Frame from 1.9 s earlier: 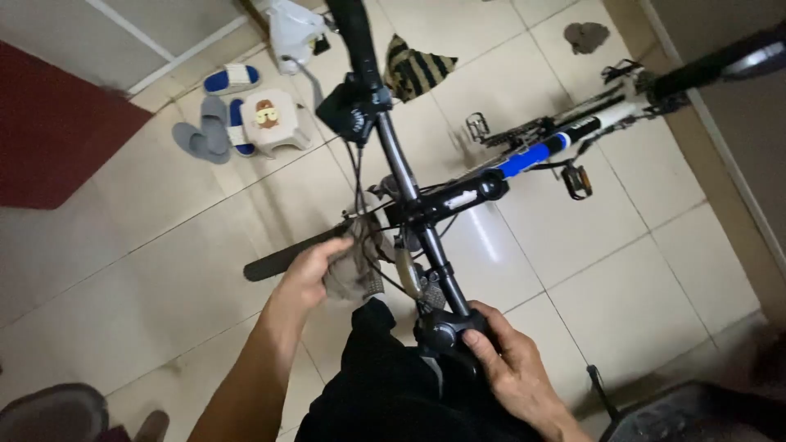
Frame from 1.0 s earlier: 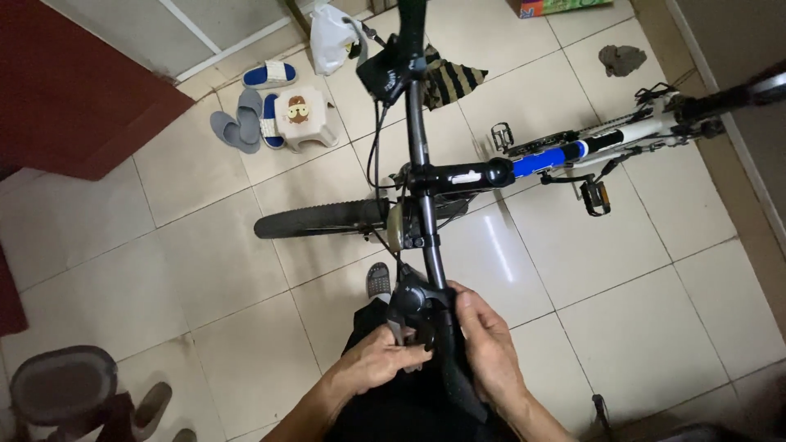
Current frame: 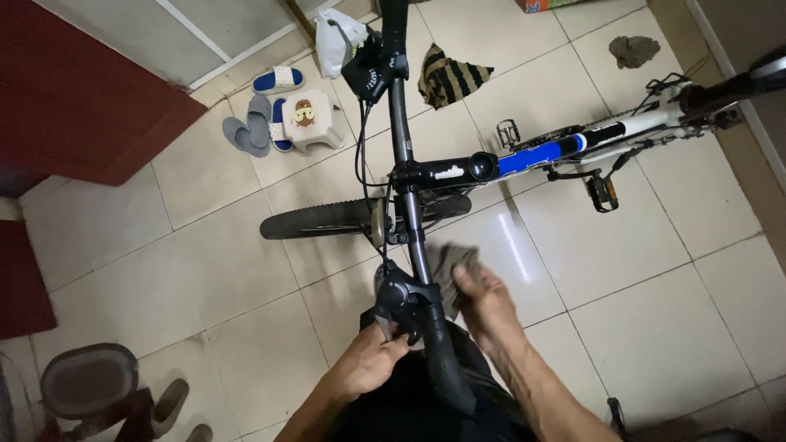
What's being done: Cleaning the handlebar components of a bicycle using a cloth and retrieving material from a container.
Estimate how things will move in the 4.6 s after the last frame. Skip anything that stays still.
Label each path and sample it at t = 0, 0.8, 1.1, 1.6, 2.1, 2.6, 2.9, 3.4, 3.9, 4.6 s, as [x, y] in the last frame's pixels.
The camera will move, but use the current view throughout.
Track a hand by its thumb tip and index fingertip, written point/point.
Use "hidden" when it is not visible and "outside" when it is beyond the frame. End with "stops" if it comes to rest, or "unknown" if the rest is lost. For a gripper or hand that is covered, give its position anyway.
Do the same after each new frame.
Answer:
grey-brown cleaning cloth: [454, 273] [443, 211] [472, 215] [429, 221] [466, 204] [431, 220] [440, 229] [450, 213] [413, 238] [439, 228]
left hand: [414, 333]/[424, 340] [399, 314]/[408, 299] [400, 307]/[407, 290] [402, 310]/[409, 307] [403, 309]/[411, 310] [403, 310]/[409, 312] [402, 308]/[410, 309] [402, 308]/[411, 311] stops
right hand: [455, 268]/[444, 261] [459, 229]/[451, 222] [496, 208]/[498, 188] [419, 222]/[430, 214] [486, 199]/[492, 186] [420, 228]/[424, 217] [460, 220]/[465, 209] [466, 211]/[465, 199] [404, 242]/[400, 231] [449, 227]/[452, 216]

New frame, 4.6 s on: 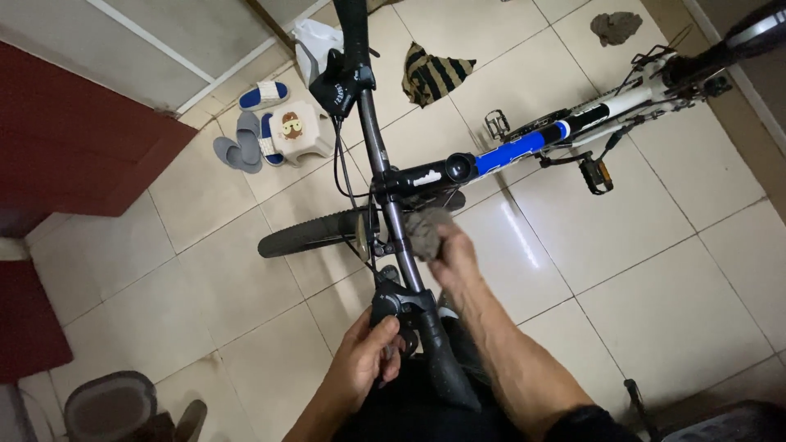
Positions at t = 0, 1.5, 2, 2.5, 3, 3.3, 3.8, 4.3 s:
grey-brown cleaning cloth: [427, 231] [426, 245] [422, 234] [419, 236] [372, 158] [412, 121] [436, 161] [450, 167]
blue, white and black bicycle: [459, 168] [452, 174] [450, 171] [455, 169] [462, 164] [443, 171] [461, 165] [469, 163]
right hand: [436, 229]/[440, 216] [420, 253]/[416, 233] [437, 242]/[423, 211] [436, 241]/[420, 218] [386, 165]/[384, 167] [419, 131]/[403, 108] [459, 175]/[440, 169] [469, 173]/[452, 155]

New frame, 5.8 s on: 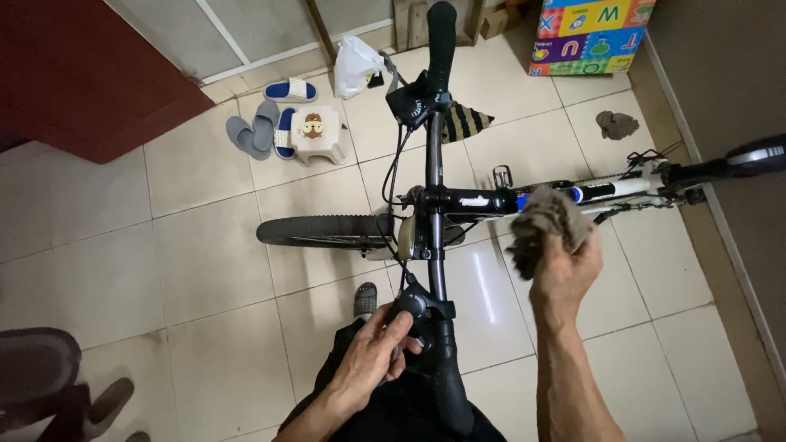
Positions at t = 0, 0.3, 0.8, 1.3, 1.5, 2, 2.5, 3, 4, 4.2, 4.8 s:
grey-brown cleaning cloth: [547, 225] [449, 241] [436, 261] [449, 246] [446, 254] [454, 273] [482, 295] [438, 280] [426, 267] [429, 270] [473, 327]
blue, white and black bicycle: [504, 203] [500, 204] [501, 203] [503, 201] [504, 201] [502, 201] [502, 200] [495, 204] [479, 203] stops
left hand: [406, 315]/[414, 305] [405, 318]/[415, 320] [407, 316]/[417, 318] [408, 314]/[417, 308] [406, 314]/[416, 313] [407, 313]/[418, 313] [401, 312]/[410, 304] [401, 307]/[412, 309] [395, 306]/[404, 319] [392, 304]/[403, 315] [397, 311]/[405, 324]
right hand: [550, 229]/[559, 222] [443, 251]/[447, 230] [443, 277]/[446, 273] [441, 262]/[436, 239] [432, 279]/[444, 248] [442, 295]/[438, 272] [477, 315]/[482, 277] [431, 296]/[429, 276] [420, 275]/[428, 284] [421, 276]/[420, 280] [478, 324]/[461, 315]

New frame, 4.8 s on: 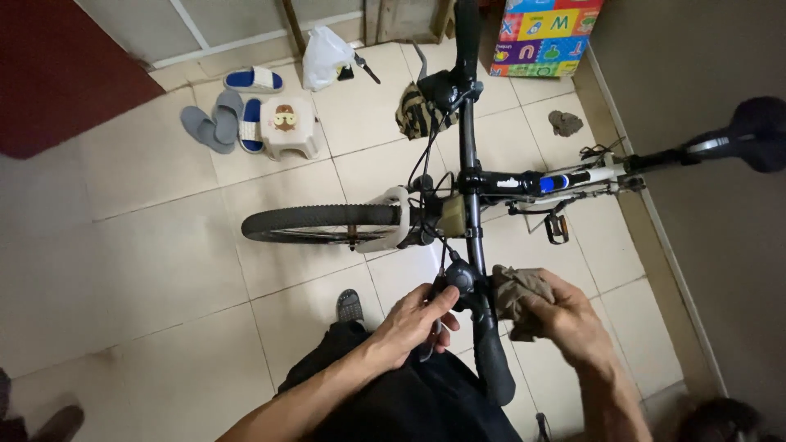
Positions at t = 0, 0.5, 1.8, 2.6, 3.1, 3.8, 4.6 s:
grey-brown cleaning cloth: [521, 298] [489, 270] [502, 275] [494, 258] [535, 284] [508, 270] [513, 282]
right hand: [526, 295]/[507, 289] [499, 286]/[479, 260] [495, 288]/[485, 263] [491, 266]/[481, 242] [533, 292]/[515, 270] [505, 267]/[496, 252] [520, 287]/[497, 276]

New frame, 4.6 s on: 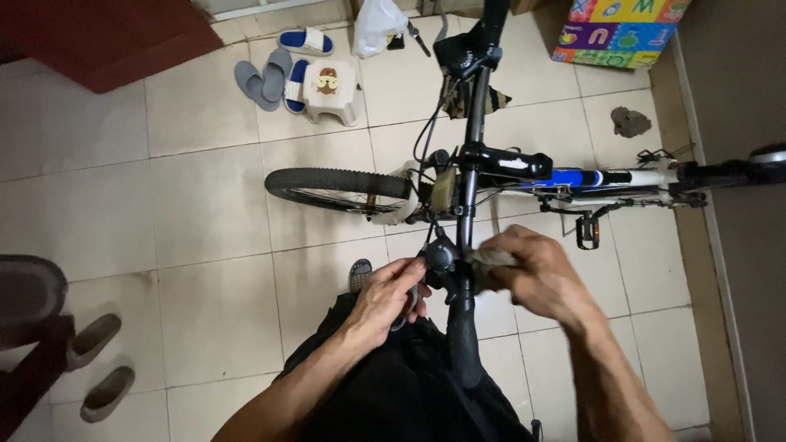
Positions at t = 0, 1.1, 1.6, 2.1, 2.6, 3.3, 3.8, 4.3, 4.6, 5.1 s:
grey-brown cleaning cloth: [490, 265] [525, 310] [493, 321] [507, 344] [496, 337] [470, 314] [482, 308] [489, 309] [493, 318] [491, 312]
left hand: [422, 263]/[430, 265] [436, 298]/[420, 278] [450, 338]/[452, 317] [419, 353]/[418, 327] [421, 297]/[421, 294] [410, 254]/[409, 257] [410, 262]/[415, 254] [423, 304]/[413, 299] [429, 301]/[421, 301] [441, 285]/[428, 291]
right hand: [496, 272]/[475, 256] [550, 298]/[536, 308] [532, 306]/[501, 334] [563, 345]/[531, 317] [564, 339]/[510, 328] [468, 337]/[476, 292] [494, 293]/[502, 273] [513, 301]/[512, 279] [517, 347]/[487, 280] [491, 323]/[491, 283]

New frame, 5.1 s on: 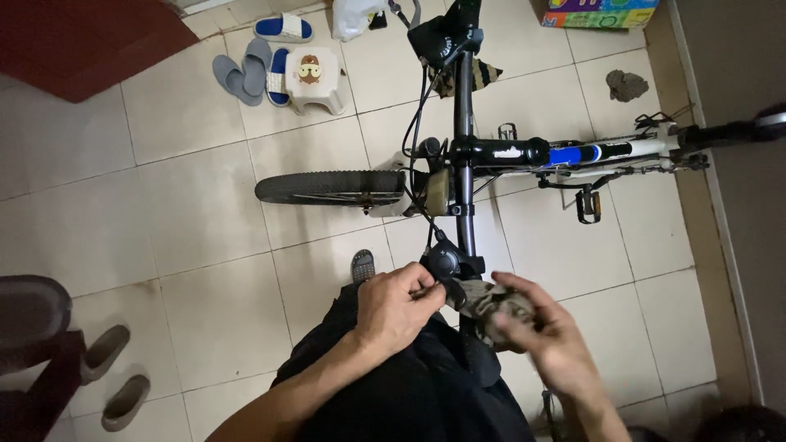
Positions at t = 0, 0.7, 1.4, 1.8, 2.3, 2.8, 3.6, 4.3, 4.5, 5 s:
grey-brown cleaning cloth: [495, 309] [464, 281] [486, 288] [451, 286] [476, 289] [488, 300] [475, 303] [468, 307] [468, 316] [480, 321]
left hand: [441, 286]/[429, 292] [441, 290]/[422, 289] [436, 285]/[420, 286] [424, 271]/[412, 278] [439, 288]/[428, 287] [429, 262]/[417, 268] [436, 260]/[428, 260] [409, 294]/[416, 284] [402, 293]/[406, 289] [420, 281]/[429, 273]
right hand: [496, 322]/[493, 279] [472, 271]/[470, 263] [488, 269]/[488, 257] [470, 282]/[470, 274] [481, 288]/[483, 273] [485, 306]/[491, 291] [485, 305]/[498, 287] [485, 327]/[500, 304] [479, 341]/[492, 322] [489, 351]/[495, 327]

